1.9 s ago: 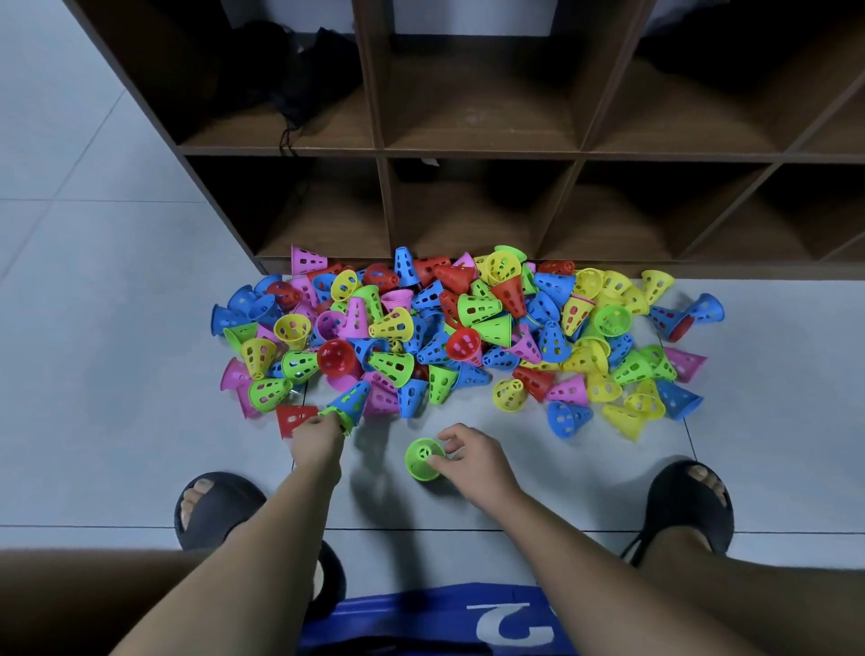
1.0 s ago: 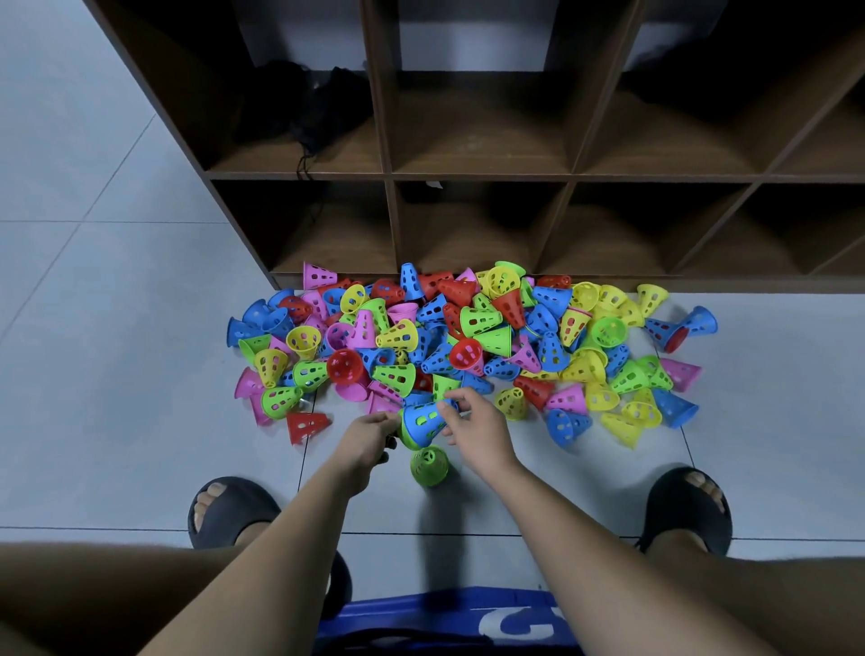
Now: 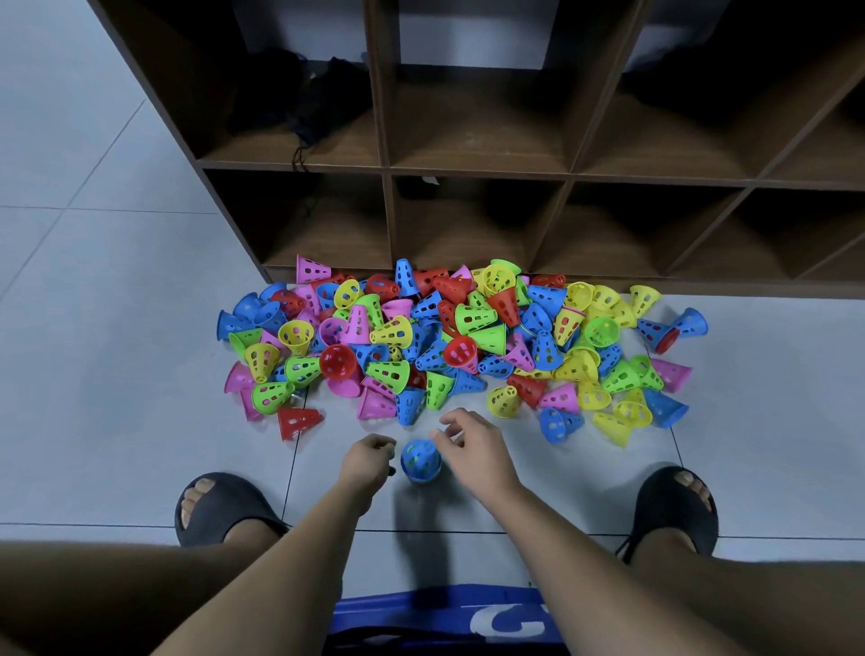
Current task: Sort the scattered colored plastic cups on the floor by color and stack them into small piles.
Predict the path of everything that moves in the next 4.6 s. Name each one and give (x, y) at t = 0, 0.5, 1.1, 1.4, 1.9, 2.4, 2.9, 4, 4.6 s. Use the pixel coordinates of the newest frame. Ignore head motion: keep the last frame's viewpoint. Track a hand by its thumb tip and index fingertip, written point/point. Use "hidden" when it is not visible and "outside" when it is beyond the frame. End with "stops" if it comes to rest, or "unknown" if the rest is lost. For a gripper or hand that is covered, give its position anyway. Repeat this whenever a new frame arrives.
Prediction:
pink plastic cup: (376, 406) (376, 406) (386, 420) (405, 409) (416, 436) (417, 464) hidden hidden hidden
yellow plastic cup: (503, 402) (503, 402) (493, 411) (485, 446) (455, 408) (430, 442) (422, 460) stops
red plastic cup: (297, 422) (297, 422) (297, 422) (297, 422) (297, 422) (297, 422) (297, 422) (323, 419) (388, 401)
left hand: (384, 453)/(396, 448) (366, 415)/(369, 407) (370, 420)/(377, 417) (379, 409)/(382, 394) (390, 431)/(404, 431) (395, 446)/(402, 441) (334, 430)/(338, 426) (306, 413)/(310, 422) (362, 393)/(372, 402)
right hand: (436, 431)/(442, 425) (502, 418)/(501, 400) (500, 425)/(495, 399) (500, 450)/(488, 434) (476, 401)/(474, 395) (444, 427)/(441, 416) (461, 398)/(456, 385) (466, 364)/(472, 361) (466, 350)/(469, 356)

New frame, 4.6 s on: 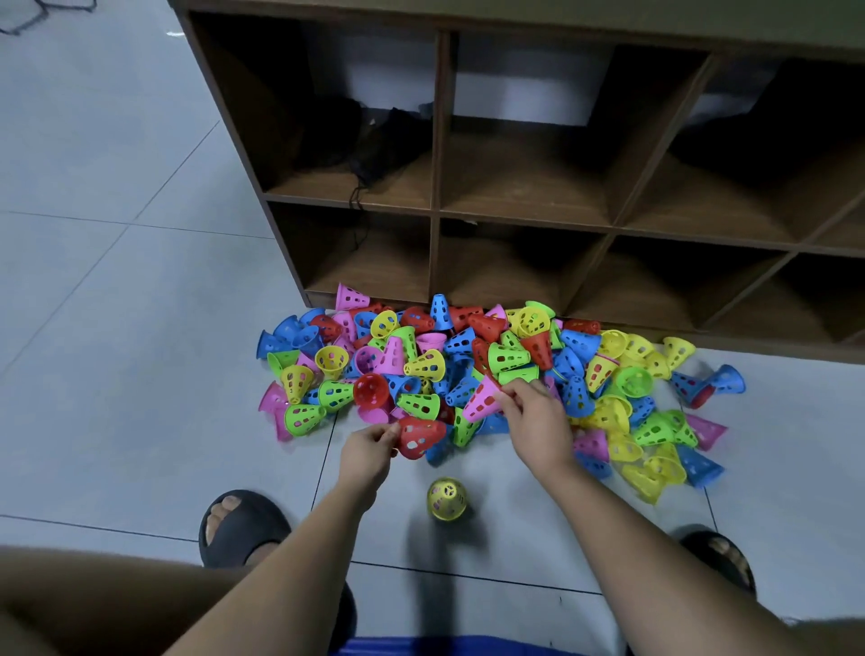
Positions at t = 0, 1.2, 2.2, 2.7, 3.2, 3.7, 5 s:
red plastic cup: (420, 436) (438, 483) hidden hidden hidden hidden hidden
pink cup with red inside: (484, 400) (452, 501) (447, 497) (447, 497) (447, 497) (447, 497) hidden
blue plastic cup: (493, 423) (493, 423) (493, 423) (500, 425) (495, 438) (477, 445) hidden
green plastic cup: (420, 406) (420, 406) (420, 406) (423, 410) (423, 413) (423, 413) (455, 495)
left hand: (396, 425)/(404, 435) (428, 483)/(430, 489) (419, 402)/(412, 424) (407, 407)/(406, 419) (423, 400)/(412, 419) (418, 405)/(413, 419) (455, 502)/(452, 482)
right hand: (502, 392)/(505, 398) (479, 491)/(478, 498) (515, 428)/(486, 401) (523, 442)/(507, 424) (520, 449)/(511, 442) (500, 432)/(501, 444) (480, 499)/(472, 503)

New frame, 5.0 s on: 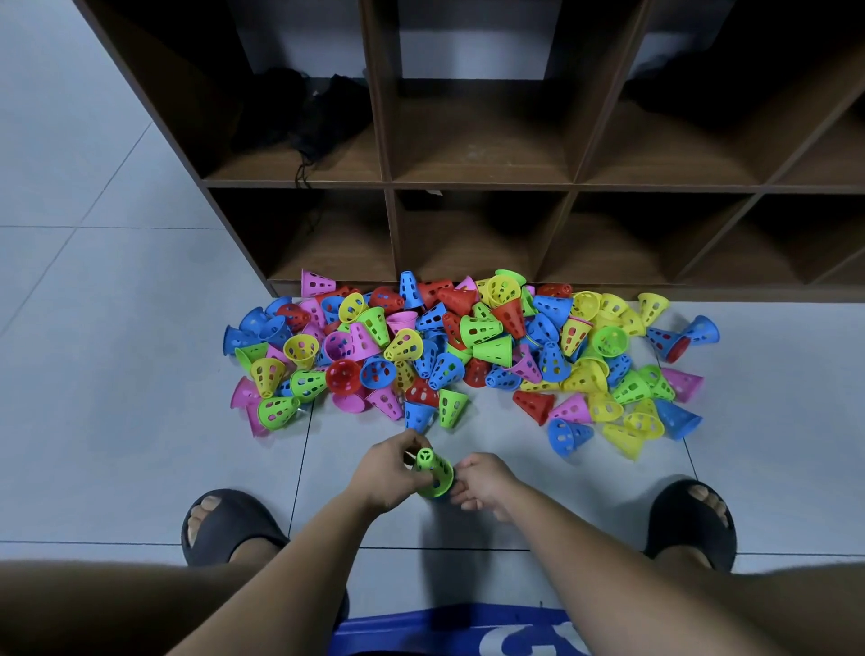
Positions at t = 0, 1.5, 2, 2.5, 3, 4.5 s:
blue plastic cup: (419, 417) (413, 430) (406, 420) (432, 463) hidden hidden
green plastic cup: (451, 407) (449, 423) (464, 403) (453, 427) (437, 473) (434, 484)
pink plastic cup: (387, 403) (387, 403) (387, 403) (387, 403) (387, 403) (402, 422)
blue plastic cup: (446, 371) (446, 371) (446, 371) (446, 371) (446, 371) (450, 413)
left hand: (432, 480)/(427, 460) (401, 438)/(399, 434) (378, 423)/(379, 414) (404, 458)/(415, 456) (407, 473)/(411, 467) (387, 424)/(393, 419)
right hand: (460, 473)/(453, 477) (467, 418)/(461, 418) (490, 405)/(486, 400) (471, 438)/(462, 427) (462, 459)/(460, 459) (467, 413)/(464, 410)

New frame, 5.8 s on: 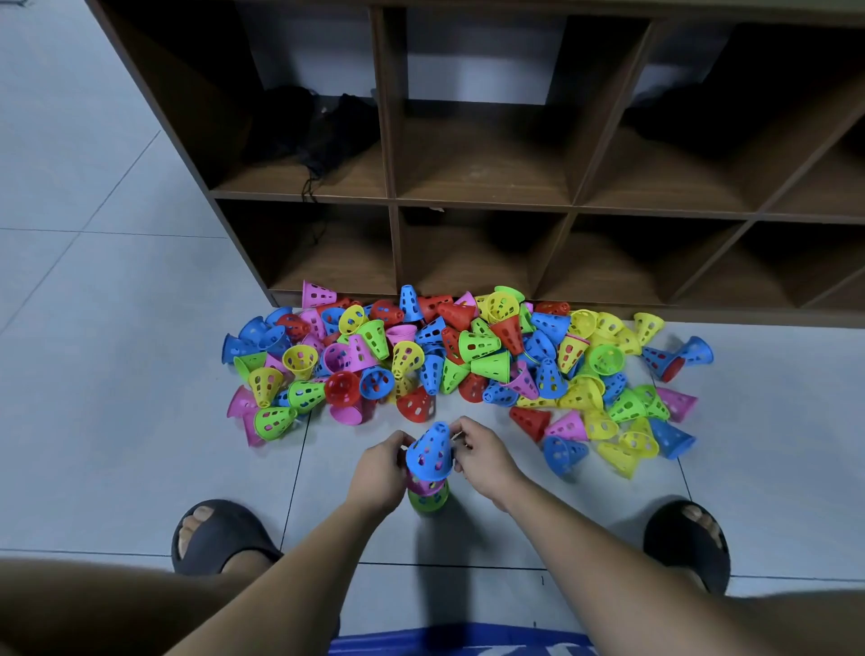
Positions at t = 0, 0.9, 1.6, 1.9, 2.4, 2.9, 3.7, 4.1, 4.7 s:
blue plastic cup: (430, 453) (428, 490) (527, 470) (559, 491) stops
blue plastic cup: (562, 453) (562, 453) (562, 453) (562, 453) (562, 453) (569, 450) (534, 460) (524, 466) hidden
yellow plastic cup: (618, 457) (618, 457) (618, 457) (618, 457) (618, 457) (614, 459) (573, 438) (557, 445) (547, 453)
left hand: (404, 465)/(416, 456) (418, 463)/(422, 483) (512, 456)/(516, 469) (545, 470)/(544, 484) (551, 445)/(556, 447) (569, 442)/(571, 442) (514, 455)/(521, 449) (505, 455)/(516, 450) (524, 427)/(521, 429)
right hand: (461, 446)/(445, 444) (445, 497)/(434, 487) (538, 498)/(530, 477) (590, 521)/(571, 500) (646, 484)/(634, 466) (632, 476)/(620, 465) (587, 453)/(584, 445) (574, 464)/(566, 455) (569, 463)/(564, 449)

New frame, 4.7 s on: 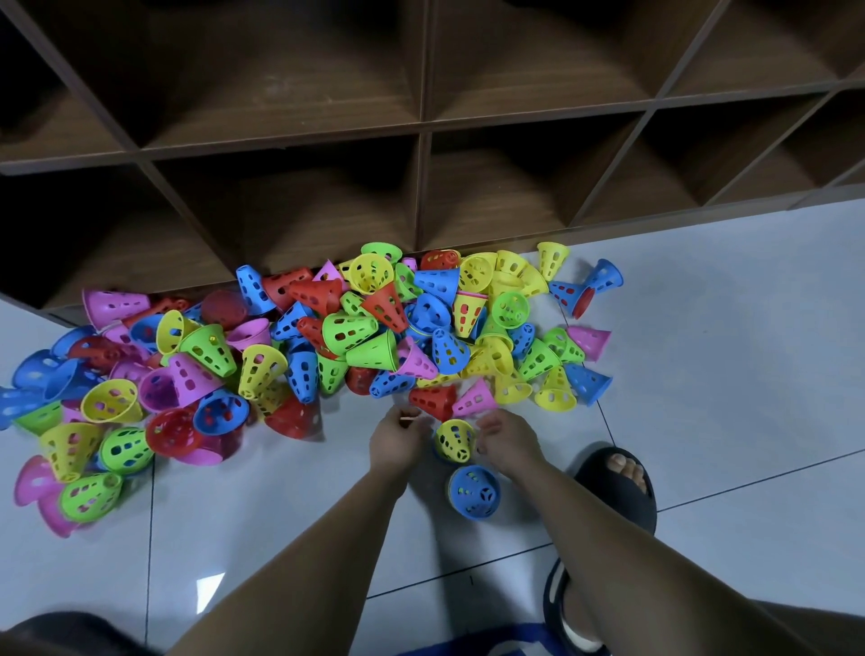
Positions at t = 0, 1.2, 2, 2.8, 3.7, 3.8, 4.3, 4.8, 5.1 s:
red plastic cup: (434, 400) (409, 432) (449, 437) (449, 444) (449, 444) (449, 444) hidden hidden hidden
pink plastic cup: (474, 399) (468, 427) hidden hidden hidden hidden hidden hidden hidden
blue plastic cup: (392, 384) (392, 384) (392, 384) (392, 384) (390, 418) (400, 423) (438, 443) (460, 451) (460, 451)
yellow plastic cup: (511, 390) (511, 390) (511, 390) (509, 387) (452, 421) (450, 428) (460, 448) hidden hidden
pink plastic cup: (416, 361) (416, 361) (416, 361) (416, 361) (416, 361) (416, 361) (416, 361) (412, 410) (407, 415)
left hand: (425, 416)/(422, 419) (431, 448)/(404, 421) (456, 460)/(442, 440) (391, 398)/(372, 376) (375, 420)/(366, 414) (381, 422)/(375, 416) (422, 435)/(417, 423) (429, 441)/(433, 419) (410, 441)/(421, 411)
right hand: (481, 448)/(475, 431) (491, 427)/(486, 421) (480, 443)/(478, 436) (509, 402)/(511, 381) (480, 425)/(477, 420) (480, 429)/(475, 425) (473, 440)/(473, 436) (497, 431)/(485, 411) (499, 428)/(487, 415)

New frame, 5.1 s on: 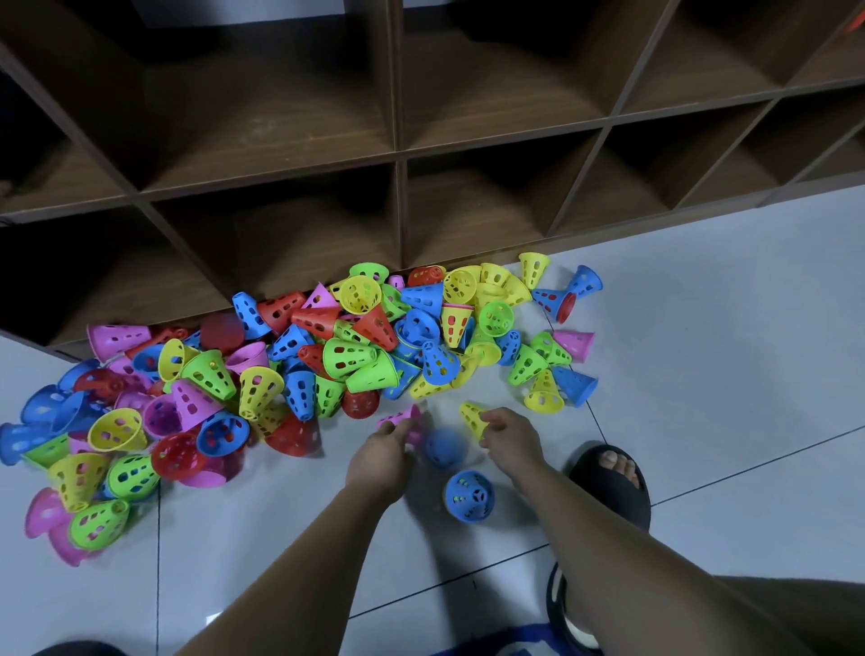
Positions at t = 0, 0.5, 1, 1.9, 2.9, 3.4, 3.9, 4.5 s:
pink plastic cup: (403, 426) (383, 431) (379, 438) (407, 434) (447, 435) (455, 442) (441, 457) hidden
yellow plastic cup: (474, 421) (457, 418) (441, 443) (429, 424) (429, 424) (429, 424) (429, 424) (390, 434)
yellow plastic cup: (543, 392) (543, 392) (543, 392) (542, 390) (485, 396) (486, 415) (457, 448) (457, 448)
left hand: (407, 451)/(416, 421) (368, 445)/(378, 420) (383, 430)/(372, 431) (395, 423)/(398, 420) (419, 433)/(428, 439) (431, 435)/(439, 442) (409, 450)/(410, 452) (370, 443)/(360, 436)
right hand: (491, 433)/(479, 421) (486, 416)/(489, 409) (471, 435)/(471, 433) (536, 411)/(545, 390) (497, 414)/(494, 406) (496, 432)/(487, 422) (497, 437)/(493, 429) (558, 412)/(561, 387)

